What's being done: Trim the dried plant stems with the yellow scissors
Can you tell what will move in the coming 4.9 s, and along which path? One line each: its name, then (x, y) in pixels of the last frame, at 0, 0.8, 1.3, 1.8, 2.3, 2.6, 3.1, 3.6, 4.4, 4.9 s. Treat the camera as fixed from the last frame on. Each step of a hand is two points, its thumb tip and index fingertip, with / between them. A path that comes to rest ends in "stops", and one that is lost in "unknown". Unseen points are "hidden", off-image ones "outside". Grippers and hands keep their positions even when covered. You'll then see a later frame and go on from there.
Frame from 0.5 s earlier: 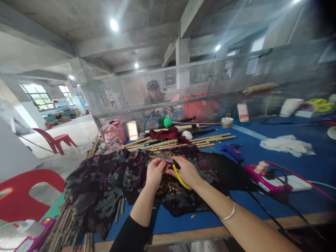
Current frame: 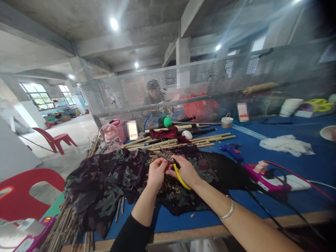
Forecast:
left hand: (169, 159)/(169, 162) (166, 158)/(167, 160) (166, 159)/(167, 161) (165, 158)/(166, 159) (166, 160)/(167, 161) (165, 159)/(167, 161) (164, 161)/(167, 163) (148, 161)/(151, 166) (166, 160)/(163, 166) (165, 160)/(162, 167)
right hand: (167, 171)/(170, 158) (167, 170)/(170, 160) (167, 170)/(170, 161) (167, 173)/(170, 160) (167, 172)/(170, 160) (168, 170)/(170, 160) (168, 171)/(170, 160) (170, 169)/(172, 160) (170, 178)/(169, 162) (170, 176)/(170, 163)

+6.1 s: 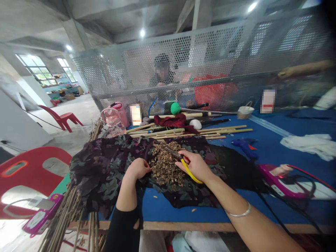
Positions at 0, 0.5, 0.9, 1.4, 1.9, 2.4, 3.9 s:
small dried plant stem: hidden hidden (159, 148) (168, 155) (168, 154) (166, 152) hidden
left hand: (150, 170)/(149, 172) (152, 163)/(154, 163) (161, 149)/(160, 150) (173, 154)/(170, 157) (172, 153)/(172, 156) (169, 152)/(170, 154) (152, 158)/(153, 159)
right hand: (177, 163)/(178, 157) (176, 163)/(177, 157) (175, 163)/(177, 155) (171, 169)/(174, 153) (171, 172)/(175, 153) (172, 166)/(175, 157) (175, 165)/(177, 156)

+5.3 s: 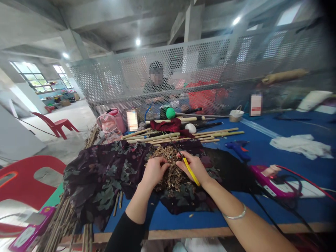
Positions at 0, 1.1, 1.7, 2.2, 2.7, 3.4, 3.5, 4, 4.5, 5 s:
yellow-handled scissors: (185, 161) (185, 160) (184, 161) (184, 160) (182, 161) (176, 164) stops
small dried plant stem: hidden hidden hidden hidden (153, 151) (164, 158) stops
left hand: (169, 164)/(168, 164) (146, 161)/(144, 157) (150, 165)/(149, 162) (153, 160)/(156, 158) (154, 151)/(154, 151) (168, 156)/(166, 157) (168, 157)/(167, 158) (167, 157)/(170, 161) (167, 159)/(170, 162) (164, 159)/(168, 162)
right hand: (177, 161)/(177, 157) (177, 161)/(178, 158) (176, 162)/(177, 158) (176, 162)/(177, 158) (175, 162)/(176, 156) (169, 169)/(172, 157) (170, 169)/(172, 158) (169, 171)/(171, 157) (168, 175)/(171, 155) (167, 175)/(170, 157)

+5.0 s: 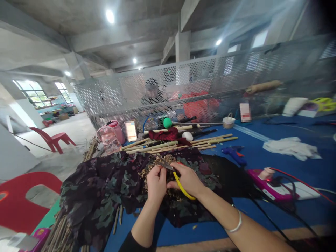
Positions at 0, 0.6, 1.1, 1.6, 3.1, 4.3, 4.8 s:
left hand: (164, 167)/(168, 170) (163, 167)/(166, 170) (162, 168)/(166, 172) (161, 167)/(164, 172) (161, 168)/(165, 172) (161, 169)/(165, 172) (157, 169)/(161, 175)
right hand: (167, 184)/(170, 165) (167, 180)/(169, 166) (168, 181)/(169, 167) (167, 179)/(170, 169) (167, 182)/(168, 171) stops

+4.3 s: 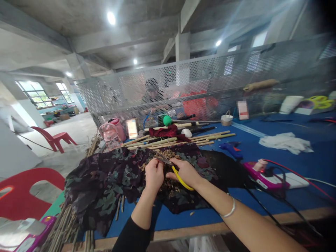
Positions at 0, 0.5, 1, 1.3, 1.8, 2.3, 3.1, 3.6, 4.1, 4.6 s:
yellow-handled scissors: (173, 167) (173, 168) (178, 163) (179, 162) (178, 163) (178, 161) (177, 161) (176, 164) (174, 166) (173, 166)
left hand: (161, 161)/(164, 164) (157, 162)/(160, 167) (148, 157)/(146, 157) (153, 165)/(154, 160) (154, 157)/(154, 154) (163, 159)/(160, 152) (163, 164)/(163, 160) (158, 155)/(157, 152) (163, 159)/(158, 160) (162, 158)/(159, 158)
right hand: (167, 174)/(168, 164) (167, 172)/(169, 166) (171, 172)/(171, 161) (172, 168)/(172, 159) (170, 168)/(172, 159) (172, 164)/(173, 155) (172, 164)/(173, 156) (169, 173)/(171, 157) (167, 175)/(170, 159) (168, 169)/(172, 165)

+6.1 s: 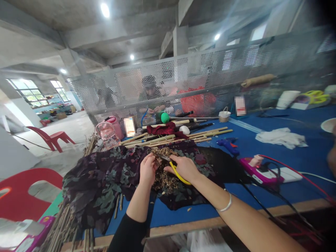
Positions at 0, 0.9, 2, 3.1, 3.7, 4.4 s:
left hand: (156, 155)/(156, 154) (160, 156)/(160, 158) (159, 158)/(161, 160) (155, 155)/(153, 152) (161, 157)/(159, 156) (161, 157)/(159, 158)

